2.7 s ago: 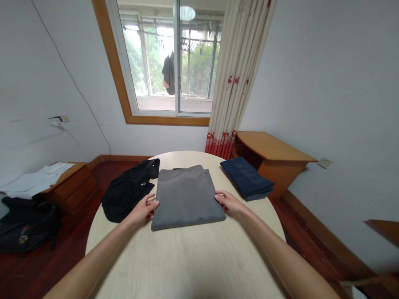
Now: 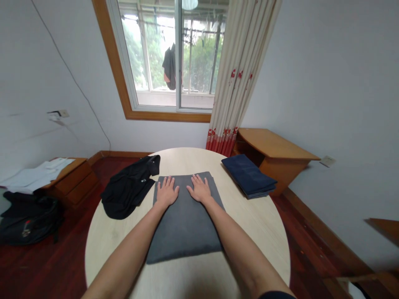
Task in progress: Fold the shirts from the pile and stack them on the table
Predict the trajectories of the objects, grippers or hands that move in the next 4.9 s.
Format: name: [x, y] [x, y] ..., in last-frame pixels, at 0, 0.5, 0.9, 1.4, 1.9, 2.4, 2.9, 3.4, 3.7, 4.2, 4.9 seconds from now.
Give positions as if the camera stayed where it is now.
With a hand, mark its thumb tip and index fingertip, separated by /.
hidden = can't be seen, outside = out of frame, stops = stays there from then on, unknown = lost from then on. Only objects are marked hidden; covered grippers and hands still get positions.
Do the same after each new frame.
grey printed T-shirt: [186, 214] [186, 214] [186, 214] [190, 213] [186, 195] [185, 187] [187, 194] [188, 200] [188, 200] [192, 235] [202, 240]
left hand: [177, 186]/[174, 178] [183, 231]/[184, 212] [142, 251]/[158, 234] [144, 239]/[156, 237] [160, 191]/[158, 189] [159, 191]/[156, 187] [157, 203]/[154, 200] [185, 195]/[186, 188] [168, 194]/[165, 186] [157, 205]/[152, 201] [187, 195]/[182, 180]
right hand: [189, 184]/[192, 176] [190, 214]/[189, 200] [236, 226]/[224, 213] [235, 223]/[225, 223] [211, 187]/[212, 183] [211, 183]/[213, 178] [217, 193]/[217, 188] [190, 190]/[189, 181] [204, 188]/[206, 182] [208, 243]/[220, 245] [208, 195]/[203, 189]

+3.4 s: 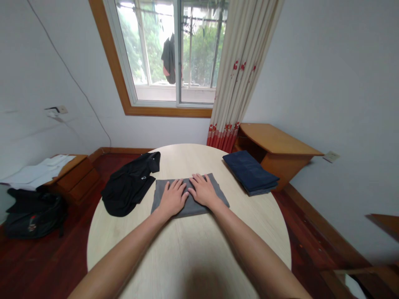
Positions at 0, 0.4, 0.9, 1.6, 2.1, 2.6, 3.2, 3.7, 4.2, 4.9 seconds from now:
grey printed T-shirt: [189, 198] [189, 198] [192, 233] [202, 239] [265, 184] [253, 164] [253, 169] stops
black polo shirt: [128, 185] [128, 185] [128, 185] [128, 185] [128, 185] [128, 185] [128, 185] [140, 185] [182, 222] [181, 231]
left hand: [186, 193]/[186, 186] [168, 192]/[165, 184] [157, 203]/[152, 199] [188, 195]/[182, 178] [258, 203]/[253, 192] [241, 204]/[236, 200] [144, 190]/[138, 185] [157, 193]/[157, 191] [184, 194]/[185, 194] [148, 208]/[146, 205]
right hand: [191, 188]/[190, 179] [205, 186]/[206, 179] [209, 242]/[221, 243] [209, 194]/[204, 187] [266, 145]/[267, 141] [240, 168]/[242, 164] [202, 197]/[201, 191] [202, 198]/[201, 193] [210, 210]/[208, 208] [252, 211]/[239, 205]

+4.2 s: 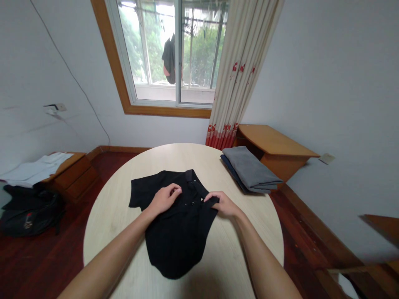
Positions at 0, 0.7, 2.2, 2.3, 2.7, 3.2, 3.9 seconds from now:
black polo shirt: [179, 218] [177, 227] [187, 192] [188, 192] [189, 195] [184, 211] [186, 221]
left hand: [181, 191]/[182, 191] [146, 204]/[144, 201] [172, 205]/[175, 192] [170, 203]/[174, 195] [152, 215]/[146, 220] [103, 293]/outside [158, 237]/[158, 219]
right hand: [206, 206]/[204, 204] [247, 208]/[234, 202] [200, 207]/[201, 194] [199, 214]/[199, 198] [216, 222]/[211, 206] [238, 228]/[232, 222] [237, 225]/[242, 230]

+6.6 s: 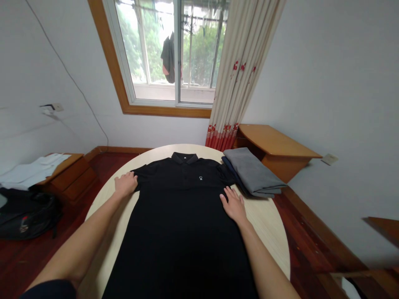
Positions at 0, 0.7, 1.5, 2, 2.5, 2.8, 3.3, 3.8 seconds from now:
black polo shirt: [183, 224] [178, 218] [177, 219] [179, 220] [181, 221] [179, 217] stops
left hand: [136, 176]/[135, 175] [157, 173]/[153, 167] [161, 180]/[158, 173] [160, 180]/[157, 173] [160, 180]/[157, 173] [160, 177]/[157, 170] [160, 167]/[154, 162] [162, 189]/[158, 181]
right hand: [222, 195]/[224, 189] [206, 198]/[208, 189] [207, 172]/[208, 172] [214, 174]/[220, 172] [214, 179]/[219, 177] [198, 171]/[202, 166] [199, 163]/[206, 158] [193, 185]/[197, 177]

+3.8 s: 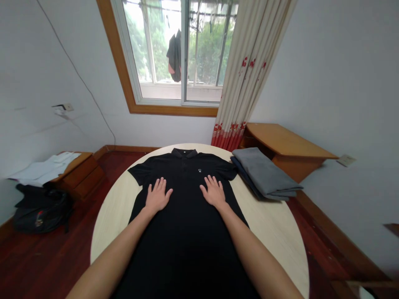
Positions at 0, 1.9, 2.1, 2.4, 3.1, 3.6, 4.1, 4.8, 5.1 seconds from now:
black polo shirt: [185, 220] hidden hidden [185, 218] [186, 211] [186, 206] [188, 211] stops
right hand: [201, 185]/[206, 178] [221, 209]/[222, 198] [221, 210]/[222, 198] [221, 210]/[222, 199] [221, 210]/[221, 199] [221, 210]/[221, 199] [221, 210]/[222, 199] [225, 194]/[228, 186] [224, 173]/[227, 171]

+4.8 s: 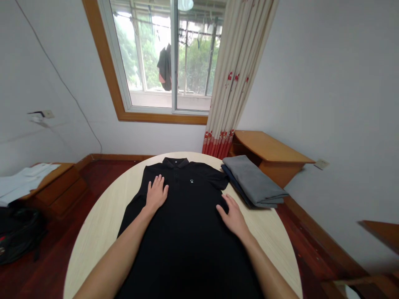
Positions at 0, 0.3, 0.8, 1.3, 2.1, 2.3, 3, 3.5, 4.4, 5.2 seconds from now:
left hand: [167, 187]/[164, 179] [169, 190]/[167, 183] [169, 190]/[167, 183] [169, 190]/[167, 183] [166, 185]/[164, 180] [154, 177]/[154, 172] [162, 175]/[157, 169] [173, 202]/[171, 192] [148, 246]/[146, 228] [142, 270]/[142, 250]
right hand: [218, 204]/[221, 195] [215, 181]/[219, 179] [212, 173]/[216, 168] [198, 185]/[200, 176] [193, 171]/[202, 164] [194, 170]/[203, 164] unknown

